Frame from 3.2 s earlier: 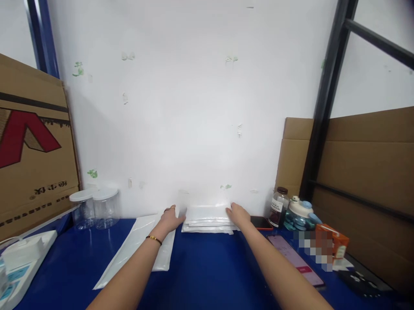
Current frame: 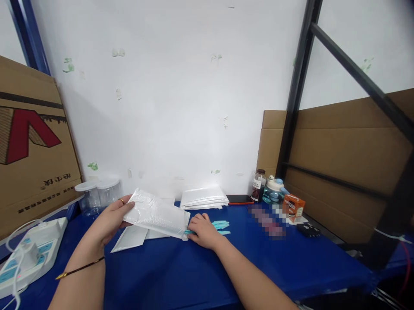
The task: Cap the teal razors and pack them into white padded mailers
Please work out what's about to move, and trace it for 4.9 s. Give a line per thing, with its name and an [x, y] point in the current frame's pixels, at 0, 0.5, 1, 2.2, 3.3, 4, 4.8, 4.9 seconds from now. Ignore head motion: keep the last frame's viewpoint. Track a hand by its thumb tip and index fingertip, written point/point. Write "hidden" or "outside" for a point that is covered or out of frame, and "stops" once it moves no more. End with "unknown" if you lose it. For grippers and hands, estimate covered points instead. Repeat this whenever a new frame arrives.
white padded mailer: [157, 215] [137, 200] hidden [146, 219] stops
bunch of teal razors: [213, 228] [206, 228] [204, 229] [208, 232] [208, 232] hidden hidden hidden
left hand: [137, 203]/[139, 197] [107, 209]/[109, 200] unknown
right hand: [188, 238]/[189, 234] [215, 222]/[213, 222] [213, 230]/[210, 221] [224, 216]/[223, 216] [219, 226]/[221, 225] stops

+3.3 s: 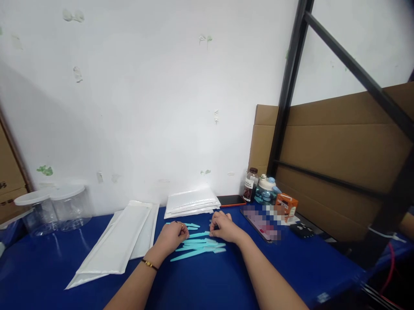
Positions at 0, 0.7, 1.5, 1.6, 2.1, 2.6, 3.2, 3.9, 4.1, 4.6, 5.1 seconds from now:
teal razor: [193, 253] [193, 253] [193, 253] [193, 253] [193, 253] [193, 253] [193, 253] [194, 259] [193, 256] [183, 255] [184, 255]
left hand: [186, 234]/[186, 238] [185, 239]/[184, 241] [187, 236]/[184, 239] [187, 232]/[184, 237] [180, 233]/[178, 231] [188, 236]/[187, 238] [192, 242]/[192, 240] [190, 259]/[188, 250] [191, 261]/[189, 259] [180, 259]/[180, 253] [179, 257]/[179, 256]
right hand: [211, 235]/[213, 234] [207, 239]/[209, 238] [211, 240]/[214, 238] [211, 239]/[213, 237] [208, 247]/[213, 242] [205, 237]/[209, 234] [213, 253]/[216, 247] [209, 262]/[210, 253] [209, 261]/[210, 255] [214, 237]/[214, 232] [211, 247]/[209, 248]

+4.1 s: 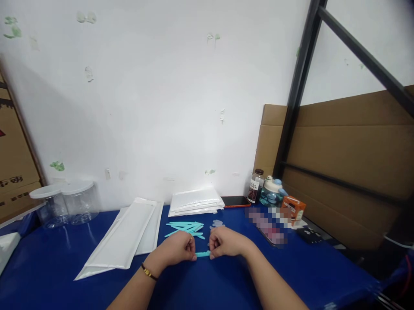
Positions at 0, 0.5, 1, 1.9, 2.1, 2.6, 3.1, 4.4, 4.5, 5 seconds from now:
teal razor: [197, 255] [187, 254] [188, 253] [196, 257] stops
teal razor: hidden hidden hidden hidden [184, 235] [190, 245] [195, 253] stops
clear razor cap: hidden [213, 243] [212, 246] [213, 255] stops
left hand: [195, 260]/[193, 258] [184, 257]/[183, 251] [183, 255]/[183, 254] [181, 237]/[182, 236] [180, 238]/[181, 239] [185, 246]/[185, 247] [190, 240]/[193, 235] [191, 242]/[188, 233] [187, 242]/[183, 235] [185, 229]/[183, 234]
right hand: [213, 261]/[213, 255] [218, 238]/[218, 232] [215, 247]/[213, 248] [221, 234]/[221, 235] [220, 233]/[221, 234] [213, 245]/[211, 245] [214, 229]/[214, 229] [220, 225]/[215, 225] [227, 223]/[222, 224] [231, 236]/[227, 235]

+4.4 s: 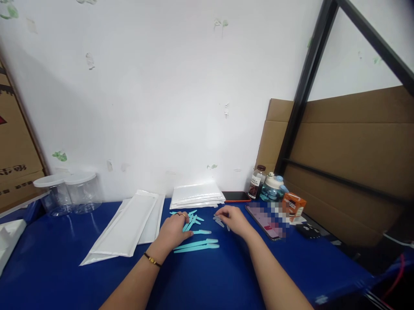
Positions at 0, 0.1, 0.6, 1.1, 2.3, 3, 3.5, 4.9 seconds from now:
teal razor: [188, 226] [187, 226] [187, 225] [196, 221] [197, 226] [196, 241] stops
left hand: [191, 233]/[189, 225] [188, 233]/[184, 227] [186, 221]/[184, 226] [196, 222]/[193, 225] [197, 226]/[195, 229] [182, 228]/[180, 230] [185, 223]/[183, 227] [185, 222]/[184, 223]
right hand: [220, 218]/[215, 218] [227, 217]/[222, 217] [230, 229]/[227, 228] [220, 209]/[220, 207] [211, 213]/[215, 219] [222, 227]/[220, 227] [216, 221]/[214, 221] [221, 226]/[219, 225]

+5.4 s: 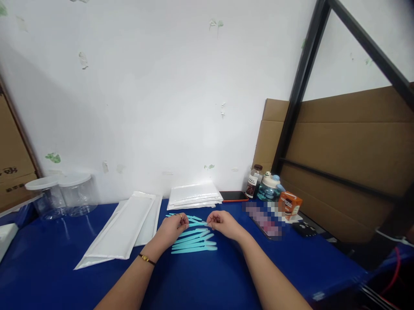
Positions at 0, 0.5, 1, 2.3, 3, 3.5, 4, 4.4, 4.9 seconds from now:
teal razor: hidden [184, 218] [182, 224] [188, 221] [189, 230] [189, 230] [189, 230] hidden hidden
teal razor: hidden [186, 216] [186, 216] [186, 216] [186, 217] [184, 220] [191, 216] [191, 218] [192, 222]
left hand: [188, 225]/[186, 226] [181, 223]/[184, 218] [180, 220]/[179, 225] [190, 219]/[189, 232] [183, 221]/[188, 216] [180, 217]/[180, 222] [187, 216]/[185, 229] [189, 218]/[186, 230] [192, 222]/[190, 230]
right hand: [210, 225]/[208, 225] [222, 214]/[218, 214] [215, 218]/[214, 221] [211, 212]/[210, 212] [220, 216]/[214, 212] [212, 216]/[210, 218] [212, 210]/[208, 211] [210, 212]/[206, 214] [207, 218]/[202, 220]

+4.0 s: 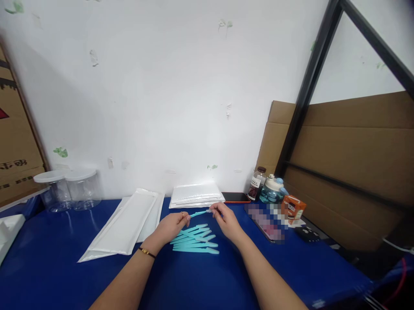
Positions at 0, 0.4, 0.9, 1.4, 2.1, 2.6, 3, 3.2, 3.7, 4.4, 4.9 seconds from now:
white padded mailer: [125, 221] [125, 221] [125, 221] [125, 221] [125, 221] [125, 221] [129, 217] [132, 215] [193, 197] [193, 207] [190, 220]
bunch of teal razors: hidden hidden [197, 241] [201, 239] [205, 215] [221, 213] [224, 216] [226, 216] [248, 182] [228, 166] [199, 183]
left hand: [190, 215]/[187, 227] [191, 217]/[188, 229] [195, 221]/[192, 228] [198, 248]/[197, 234] [203, 224]/[205, 216] [205, 237]/[194, 204] [140, 224]/[128, 200] [136, 220]/[129, 195] [180, 214]/[180, 188] [188, 222]/[188, 196] [196, 227]/[191, 198]
right hand: [215, 210]/[211, 211] [213, 211]/[209, 213] [209, 218]/[204, 219] [218, 212]/[213, 211] [201, 222]/[200, 206] [212, 207]/[211, 206] [217, 205]/[216, 205] [216, 206]/[215, 204] [246, 169]/[239, 176] [224, 150]/[217, 160] [191, 177]/[188, 178]

